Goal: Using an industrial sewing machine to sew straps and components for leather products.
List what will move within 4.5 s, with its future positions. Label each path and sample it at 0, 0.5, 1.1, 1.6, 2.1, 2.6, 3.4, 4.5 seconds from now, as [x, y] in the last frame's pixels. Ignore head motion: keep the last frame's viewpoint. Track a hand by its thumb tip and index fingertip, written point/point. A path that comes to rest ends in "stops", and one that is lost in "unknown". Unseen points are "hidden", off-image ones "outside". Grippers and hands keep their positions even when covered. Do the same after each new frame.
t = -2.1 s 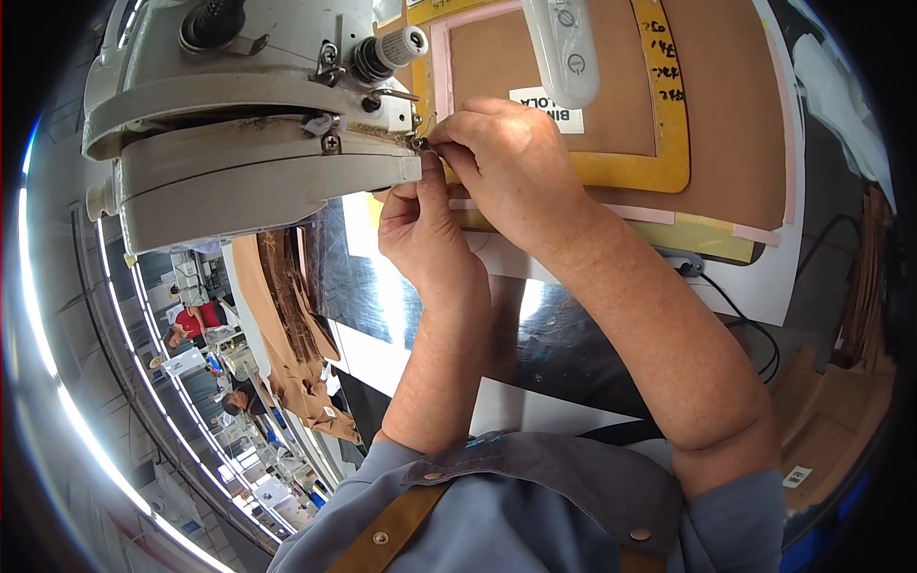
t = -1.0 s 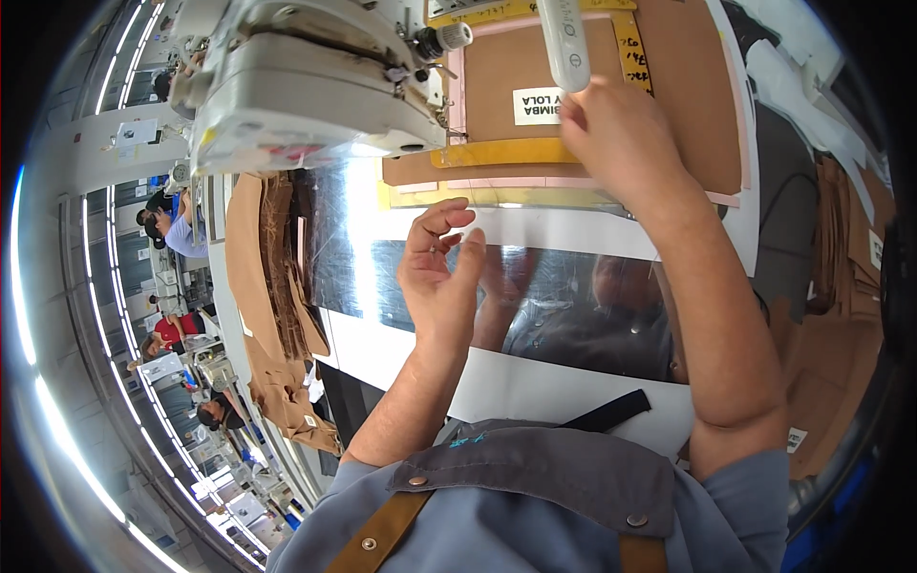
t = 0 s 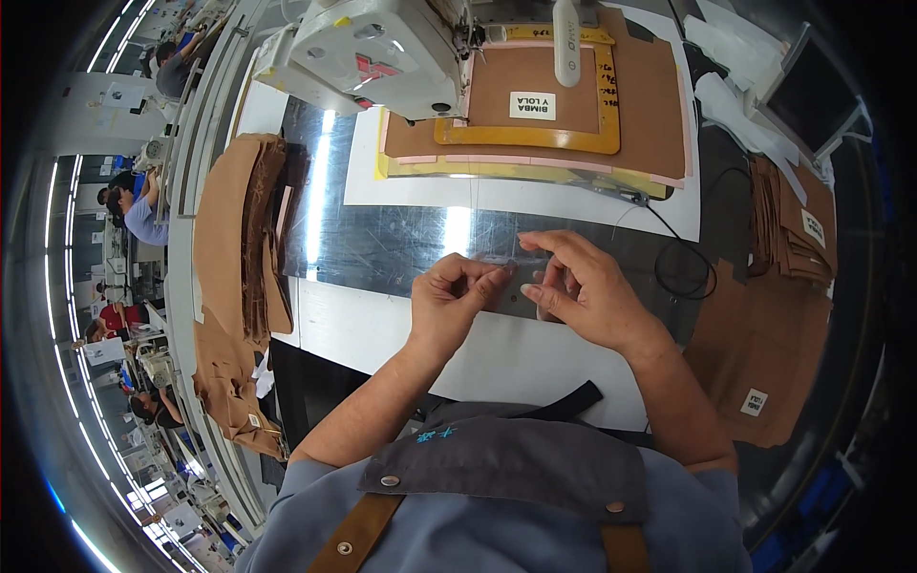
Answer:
thin sewing thread: [512, 268] [510, 240] [501, 195] [484, 145] stops
left hand: [500, 280]/[498, 278] [506, 251]/[502, 250] [499, 199]/[503, 207] [460, 147]/[457, 147] [471, 129]/[466, 130] stops
right hand: [530, 288]/[529, 262] [517, 242]/[516, 236] [507, 197]/[504, 187] [507, 150]/[515, 148] [507, 161]/[513, 158] stops

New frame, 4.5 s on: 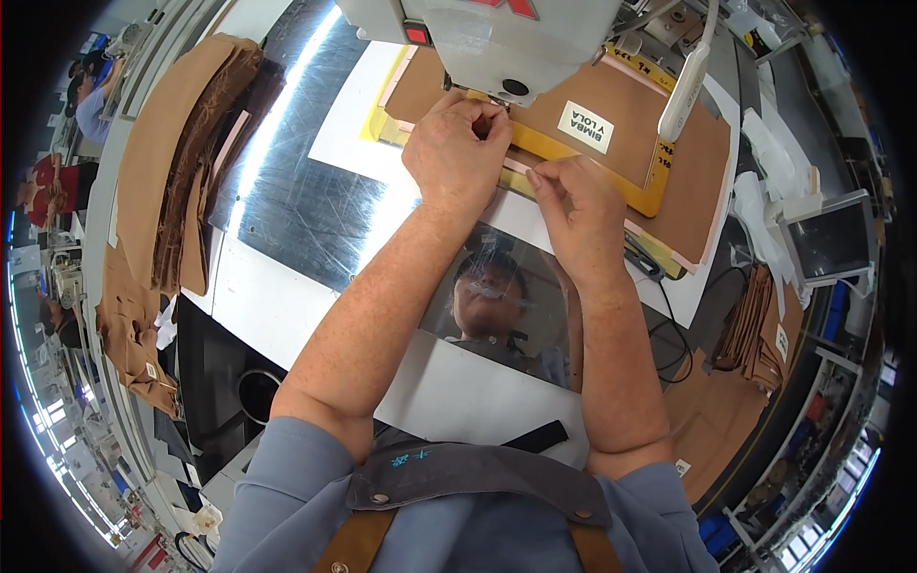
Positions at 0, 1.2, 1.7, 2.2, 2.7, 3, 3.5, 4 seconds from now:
thin sewing thread: [519, 143] [537, 144] [548, 169] [545, 175] [551, 173] [564, 188] [566, 173] [572, 183]
left hand: [500, 119]/[494, 125] [511, 121]/[503, 123] [349, 482]/[334, 465] outside/[334, 563] [331, 506]/[341, 467] [557, 225]/[542, 218] [554, 191]/[543, 187] [556, 193]/[547, 194]
right hand: [533, 179]/[541, 176] [554, 175]/[558, 175] [547, 172]/[552, 178] [551, 179]/[554, 180] [546, 181]/[550, 182] [569, 214]/[558, 182] [575, 185]/[575, 180] [584, 187]/[584, 190]

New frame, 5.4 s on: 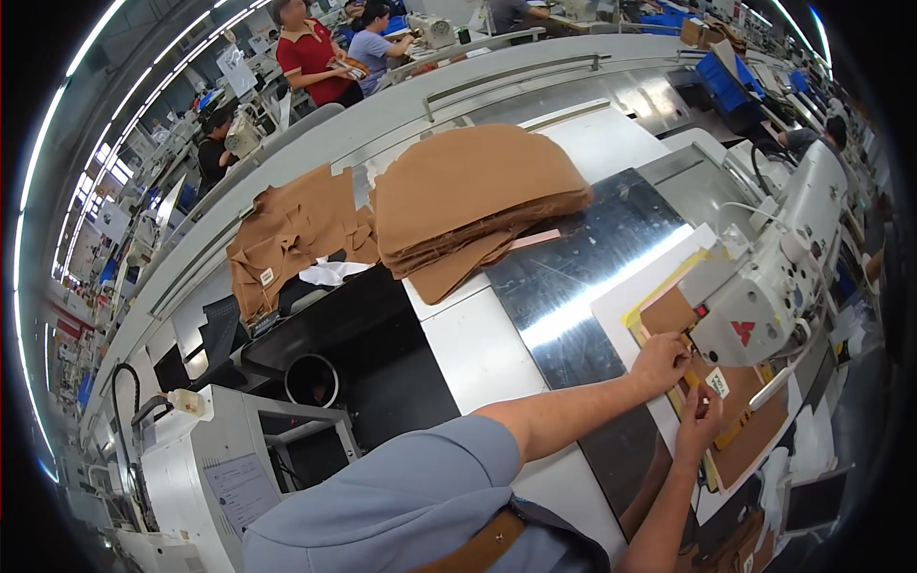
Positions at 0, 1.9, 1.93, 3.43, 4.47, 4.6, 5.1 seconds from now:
thin sewing thread: [695, 370] [681, 364] [680, 364] [686, 351] stops

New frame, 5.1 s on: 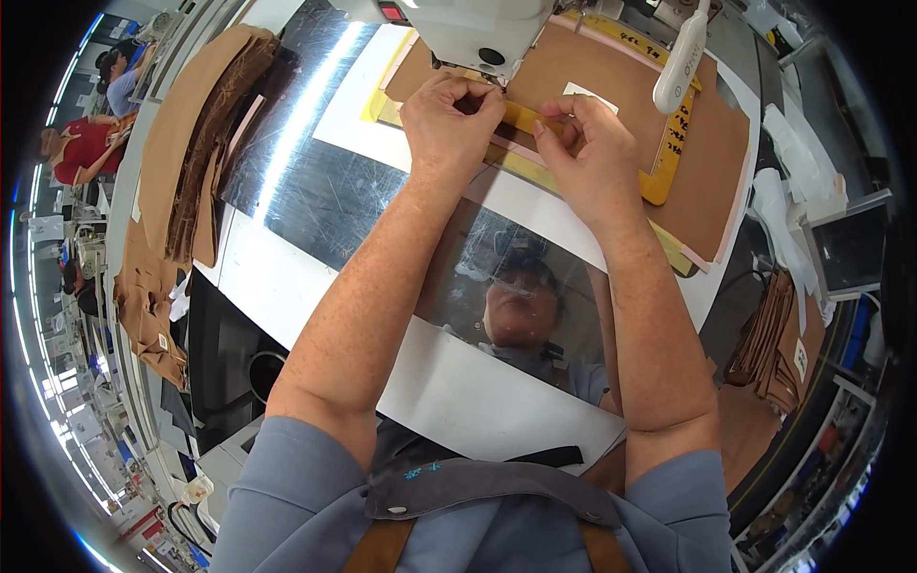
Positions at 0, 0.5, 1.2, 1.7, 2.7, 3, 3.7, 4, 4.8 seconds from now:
thin sewing thread: [506, 95] [504, 94] [507, 92] [511, 84] [619, 85] [709, 142] [510, 252] [473, 236] [503, 83]
left hand: [499, 96]/[490, 93] [498, 95]/[493, 92] [497, 94]/[490, 92] [495, 98]/[485, 97] [413, 163]/[419, 148] [416, 237]/[425, 227] [521, 244]/[518, 232] [495, 227]/[490, 226] [477, 198]/[474, 142]
right hand: [540, 131]/[550, 115] [541, 130]/[551, 114] [549, 110]/[557, 98] [517, 87]/[504, 76] [672, 102]/[659, 91] [753, 161]/[747, 154] [540, 229]/[539, 205] [513, 225]/[512, 204] [533, 97]/[543, 97]

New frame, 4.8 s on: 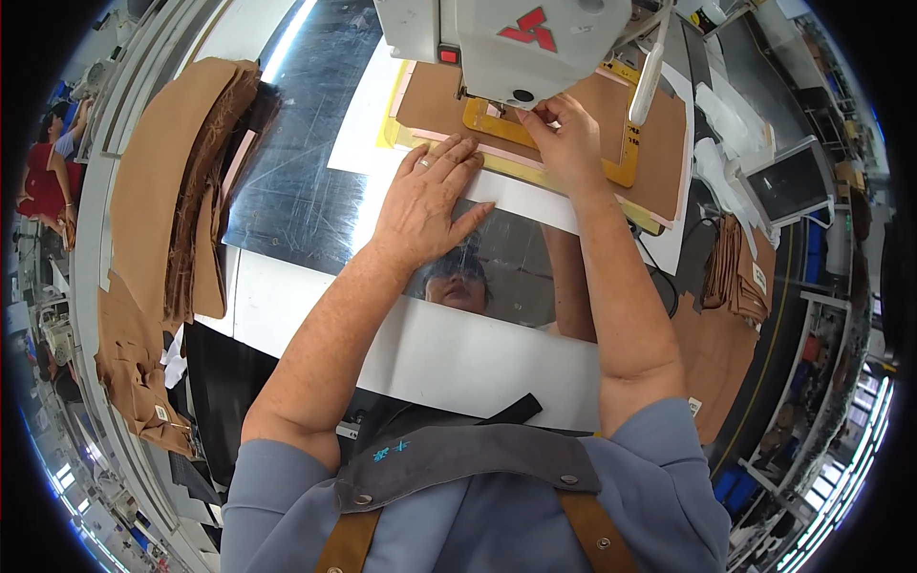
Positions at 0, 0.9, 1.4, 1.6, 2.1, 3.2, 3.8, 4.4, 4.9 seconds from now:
thin sewing thread: [516, 110] [513, 108] [509, 108] [506, 109] [509, 110] [623, 242] [623, 242] hidden hidden
metal thread snips: hidden hidden hidden hidden hidden [625, 221] [617, 191] [540, 123] [533, 119]
right hand: [520, 114]/[527, 112] [515, 111]/[527, 111] [512, 112]/[524, 111] [511, 114]/[523, 112] [513, 115]/[527, 113] [625, 254]/[635, 234] [614, 202]/[614, 184] [538, 127]/[547, 112] [527, 123]/[537, 108]

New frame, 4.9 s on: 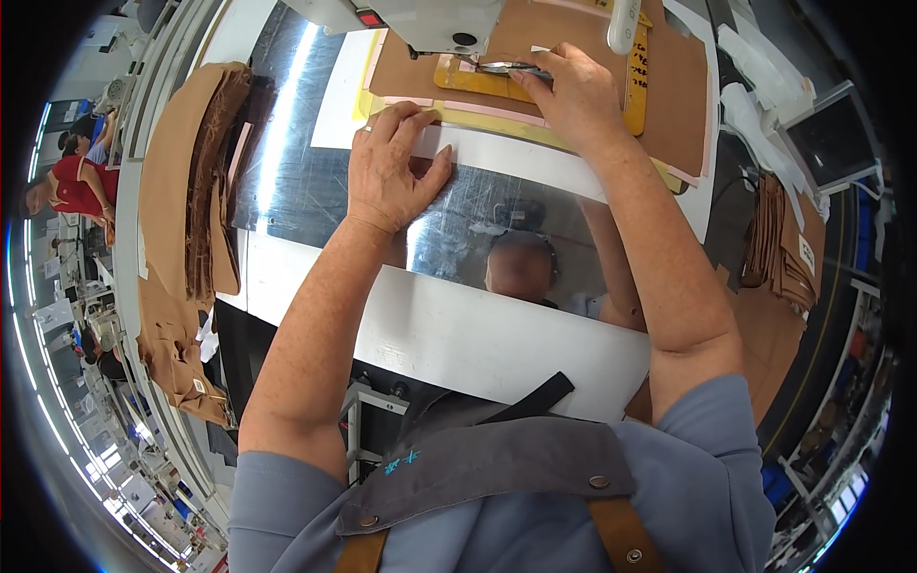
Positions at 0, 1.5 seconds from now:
right hand: [514, 77]/[526, 60] [531, 85]/[541, 66]

